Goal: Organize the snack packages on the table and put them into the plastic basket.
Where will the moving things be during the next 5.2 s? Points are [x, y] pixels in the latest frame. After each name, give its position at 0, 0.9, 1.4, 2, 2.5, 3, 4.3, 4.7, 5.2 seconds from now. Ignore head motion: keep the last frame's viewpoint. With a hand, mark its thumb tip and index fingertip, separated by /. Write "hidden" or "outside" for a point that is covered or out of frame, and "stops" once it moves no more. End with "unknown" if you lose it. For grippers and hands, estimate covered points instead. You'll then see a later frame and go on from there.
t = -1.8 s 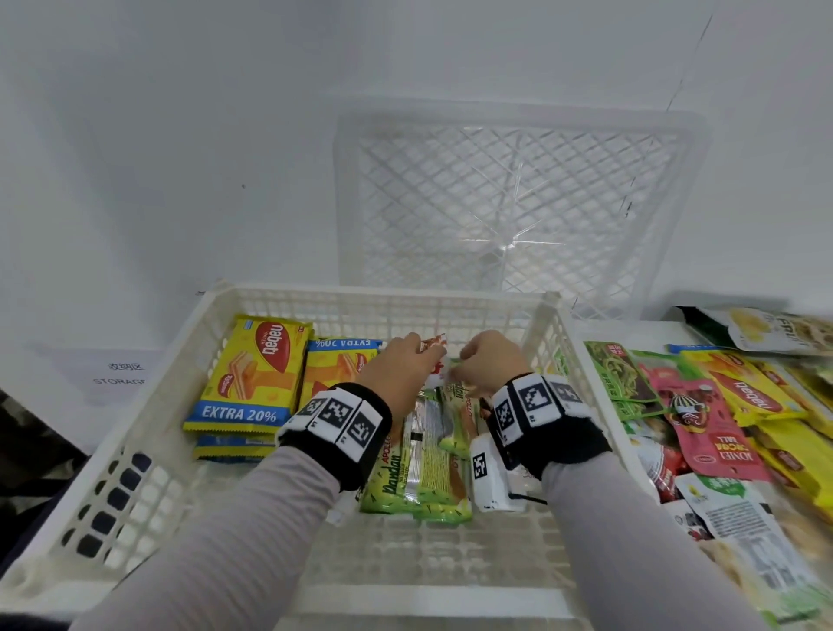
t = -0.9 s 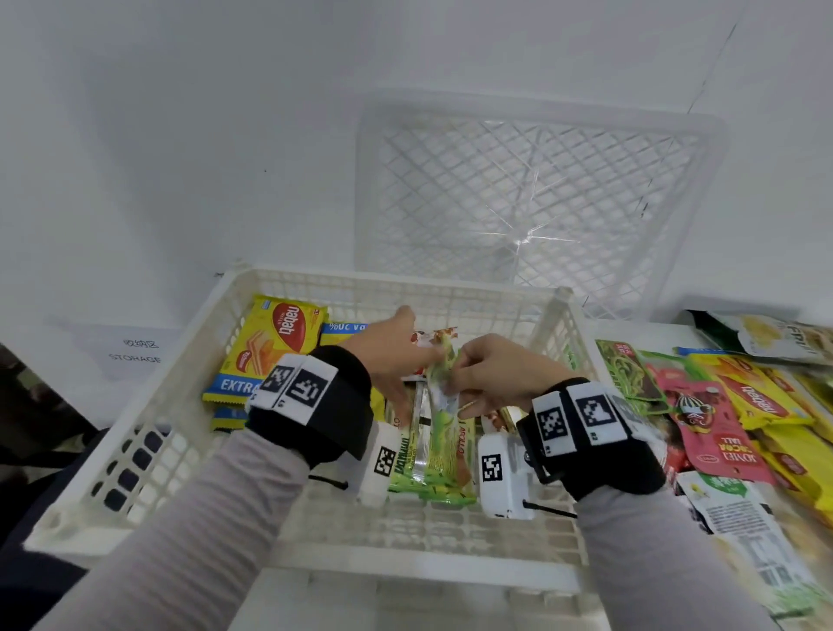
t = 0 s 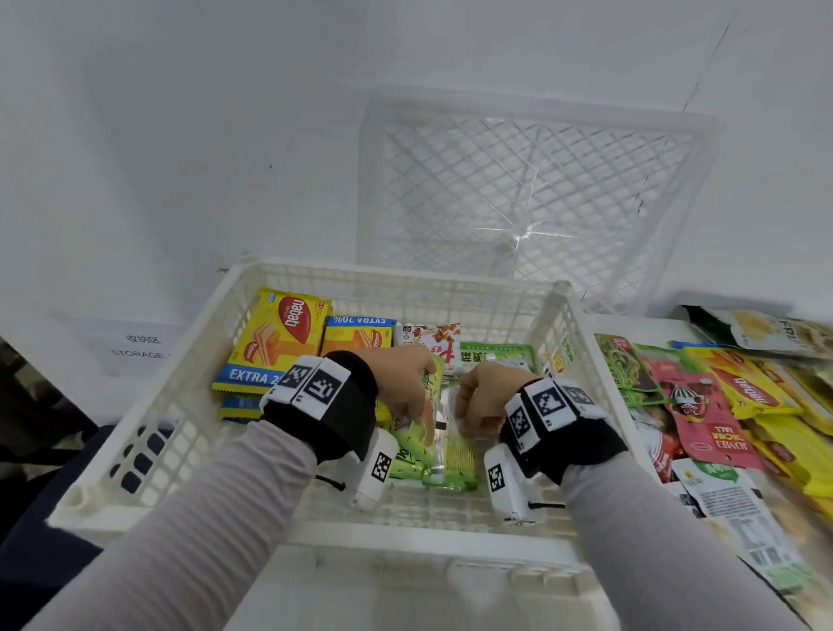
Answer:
white and red Popo packet: hidden hidden hidden [497, 434] [497, 434] hidden [522, 445] [519, 412] [491, 340]
left hand: [421, 416]/[434, 368] [433, 473]/[432, 413] [411, 441]/[433, 384] [425, 390]/[451, 369] [428, 462]/[432, 381] [427, 463]/[425, 394] [526, 457]/[527, 408] [529, 377]/[517, 379] [445, 333]/[448, 310]
right hand: [469, 428]/[460, 417] [456, 466]/[448, 387] [456, 469]/[449, 408] [506, 378]/[505, 372] [499, 378]/[509, 347] [460, 429]/[455, 381] [548, 369]/[538, 371] [538, 363]/[543, 350] [531, 335]/[539, 314]

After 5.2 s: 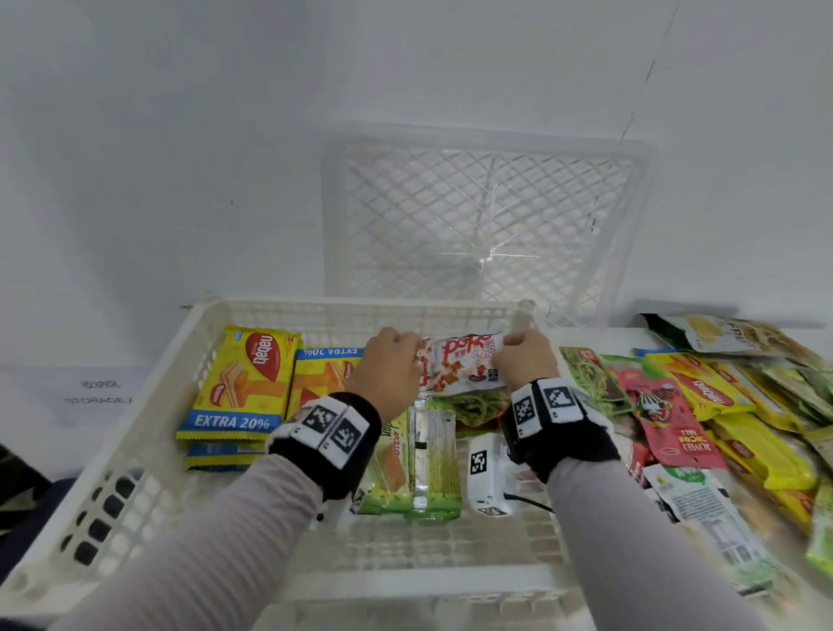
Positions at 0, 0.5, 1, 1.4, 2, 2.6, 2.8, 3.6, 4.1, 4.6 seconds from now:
white and red Popo packet: [463, 363] [467, 372] [456, 382] [457, 375] [473, 383] stops
green vegetable snack packet: outside outside outside outside outside outside outside outside outside [617, 621]
left hand: [418, 360]/[419, 336] [428, 421]/[432, 371] [431, 427]/[429, 365] [438, 440]/[425, 371] [353, 434]/[300, 344] [346, 409]/[305, 345] [367, 357]/[332, 318] [717, 389]/[683, 309] outside outside/[694, 574]
right hand: [502, 355]/[507, 334] [500, 371]/[497, 361] [459, 391]/[473, 375] [441, 410]/[459, 366] [393, 411]/[411, 357] [392, 411]/[410, 357] [406, 384]/[420, 343] [726, 415]/[723, 364] outside outside

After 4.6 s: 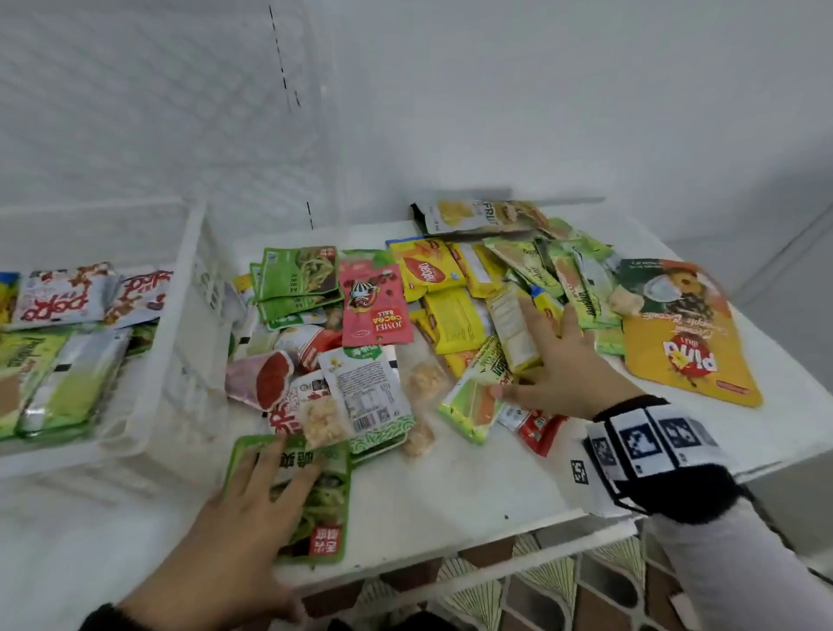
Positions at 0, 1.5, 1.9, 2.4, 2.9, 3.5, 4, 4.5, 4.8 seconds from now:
green vegetable snack packet: [297, 498] [259, 425] [268, 360] outside outside outside stops
yellow Nabati wafer pack: [547, 310] [593, 378] [556, 346] [228, 282] [23, 260] [70, 319] [66, 317] outside outside
small yellow snack box: [514, 328] [556, 313] [509, 233] outside outside outside stops
green Apollo pandan wafer pack: [476, 390] [566, 314] [566, 229] [112, 44] outside hidden hidden outside outside
small red snack packet: [531, 423] [555, 370] [523, 295] [115, 185] outside outside stops
left hand: [313, 594]/[330, 443] [225, 408]/[229, 402] [240, 340]/[239, 330] outside outside outside [6, 276]/[9, 226] outside outside
right hand: [489, 389]/[523, 296] [550, 364]/[571, 361] [517, 292]/[522, 291] [121, 181]/[85, 149] outside [51, 223]/[66, 197] [93, 301]/[141, 249] outside outside

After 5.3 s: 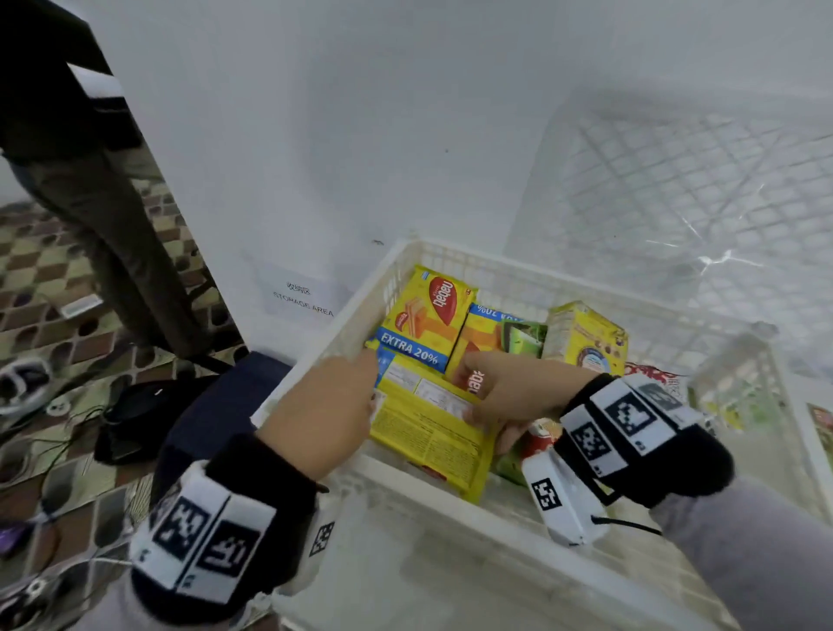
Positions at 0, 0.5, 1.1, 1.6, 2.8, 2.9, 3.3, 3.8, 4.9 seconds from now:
yellow Nabati wafer pack: [429, 420] [417, 454] [414, 453] [444, 477] stops
small yellow snack box: [586, 343] [586, 343] [586, 343] [592, 363] [414, 419] [406, 422] [376, 426] [375, 428] [411, 454]
left hand: [368, 392]/[371, 372] [367, 432]/[377, 434] [423, 410]/[428, 405] [577, 329]/[578, 325] [432, 377]/[474, 376] [415, 389]/[433, 385] [384, 397]/[380, 386] [395, 381]/[395, 370] [522, 347]/[527, 336]
right hand: [457, 415]/[450, 389] [435, 444]/[425, 424] [556, 313]/[544, 301] [581, 349]/[618, 360] [445, 409]/[456, 397] [441, 419]/[452, 401] [412, 426]/[430, 428] [405, 433]/[431, 437] [570, 380]/[587, 376]

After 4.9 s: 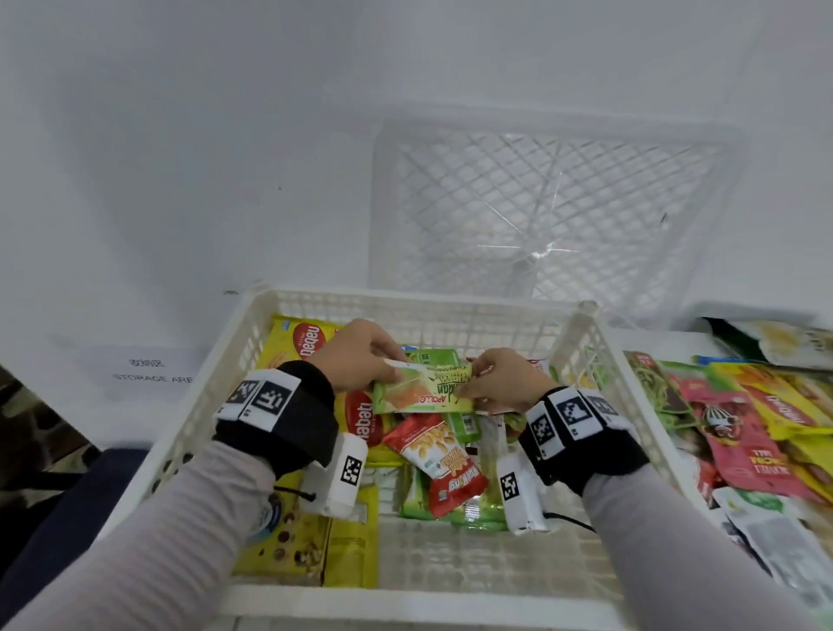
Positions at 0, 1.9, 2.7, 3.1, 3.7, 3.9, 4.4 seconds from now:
green Apollo pandan wafer pack: [424, 388] [526, 457] [529, 475] stops
small red snack packet: [437, 461] [437, 461] [439, 466] [437, 464] [471, 371] [461, 379] [475, 390]
left hand: [401, 377]/[404, 363] [509, 561]/[542, 509] [442, 434]/[428, 401] [426, 451]/[425, 406] [465, 373]/[466, 371] [454, 380]/[458, 372] [469, 363]/[465, 369]
right hand: [454, 394]/[467, 386] [530, 394]/[536, 404] [472, 432]/[471, 422] [440, 453]/[441, 427] [474, 372]/[468, 362] [476, 377]/[480, 347] [479, 347]/[476, 365]

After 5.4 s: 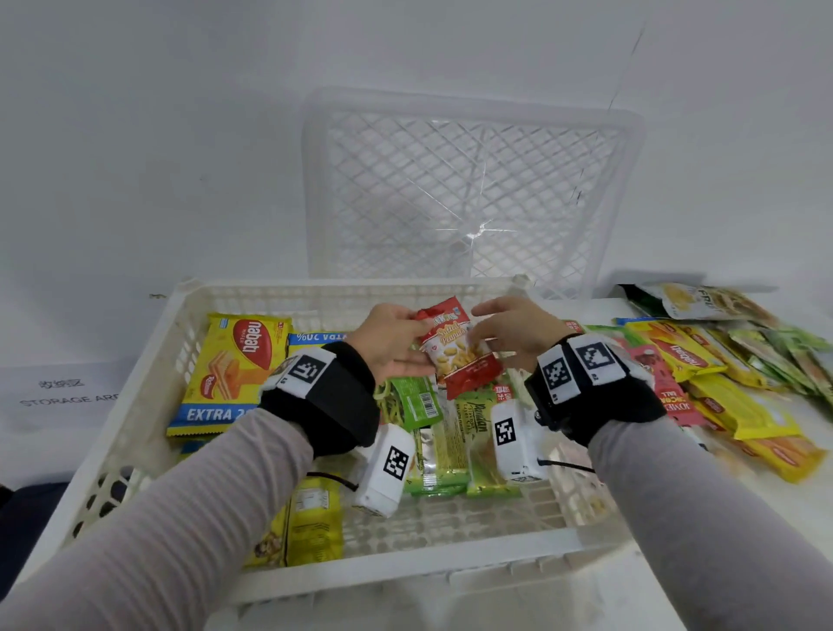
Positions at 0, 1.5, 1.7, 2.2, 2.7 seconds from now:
green vegetable snack packet: [414, 399] [414, 399] [414, 399] [390, 389] [387, 345]
small red snack packet: [457, 346] [504, 426] [483, 400] stops
left hand: [436, 325]/[435, 326] [487, 436]/[484, 420] [457, 363]/[449, 344] [374, 359]/[356, 345] [366, 334]/[343, 316]
right hand: [468, 342]/[466, 317] [488, 392]/[486, 393] [487, 355]/[473, 358] [406, 374]/[418, 344] [421, 332]/[411, 318]

